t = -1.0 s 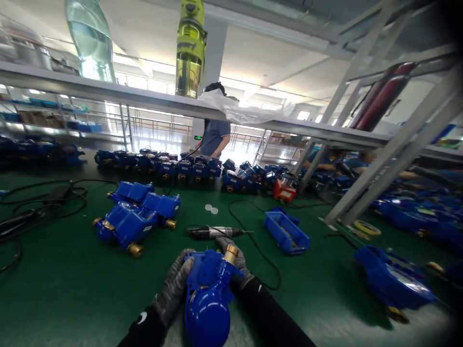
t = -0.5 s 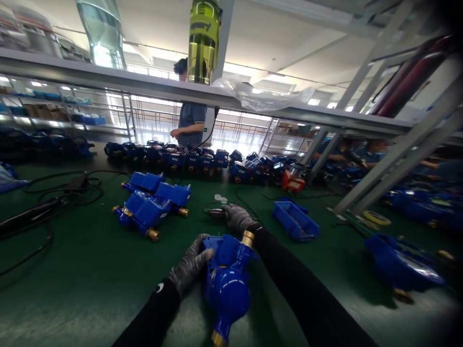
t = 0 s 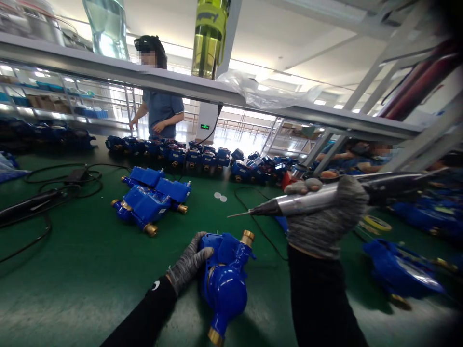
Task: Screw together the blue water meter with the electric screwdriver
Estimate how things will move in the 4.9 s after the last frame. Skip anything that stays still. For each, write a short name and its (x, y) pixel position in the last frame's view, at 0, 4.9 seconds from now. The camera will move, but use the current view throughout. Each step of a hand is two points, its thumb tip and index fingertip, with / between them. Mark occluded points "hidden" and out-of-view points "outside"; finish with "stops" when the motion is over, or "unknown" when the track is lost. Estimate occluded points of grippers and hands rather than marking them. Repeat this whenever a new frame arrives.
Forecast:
blue water meter: (226, 280) (216, 285)
silver and black electric screwdriver: (333, 197) (274, 276)
right hand: (344, 176)/(328, 177) (223, 243)/(234, 236)

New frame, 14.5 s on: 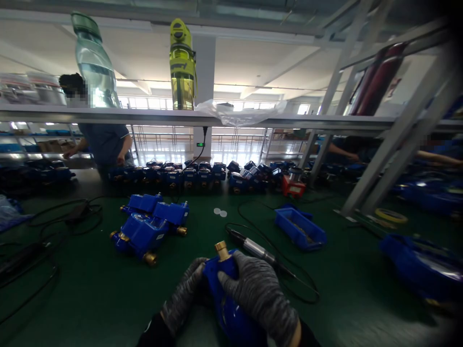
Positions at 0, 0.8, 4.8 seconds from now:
blue water meter: (229, 297) (230, 305) (221, 274)
left hand: (204, 264)/(210, 260) (202, 265)/(208, 260) (201, 250)/(198, 240)

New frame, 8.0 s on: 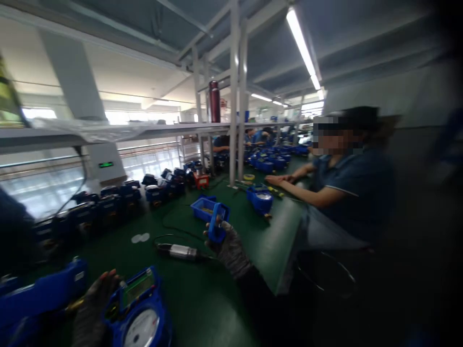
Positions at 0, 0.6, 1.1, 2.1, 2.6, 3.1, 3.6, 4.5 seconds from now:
blue water meter: hidden hidden (147, 333) (142, 338) (140, 331) (142, 337) (143, 335) (140, 339)
silver and black electric screwdriver: (182, 253) (182, 253) (182, 253) (179, 249) (171, 251) (194, 205) (175, 211) (121, 226)

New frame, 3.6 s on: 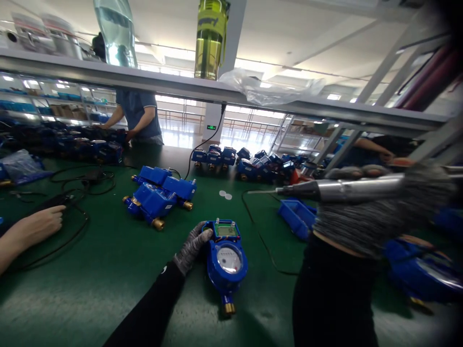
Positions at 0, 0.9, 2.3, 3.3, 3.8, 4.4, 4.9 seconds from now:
silver and black electric screwdriver: (317, 200) (274, 183) (271, 185) (232, 165) (230, 168) (261, 164) (259, 228)

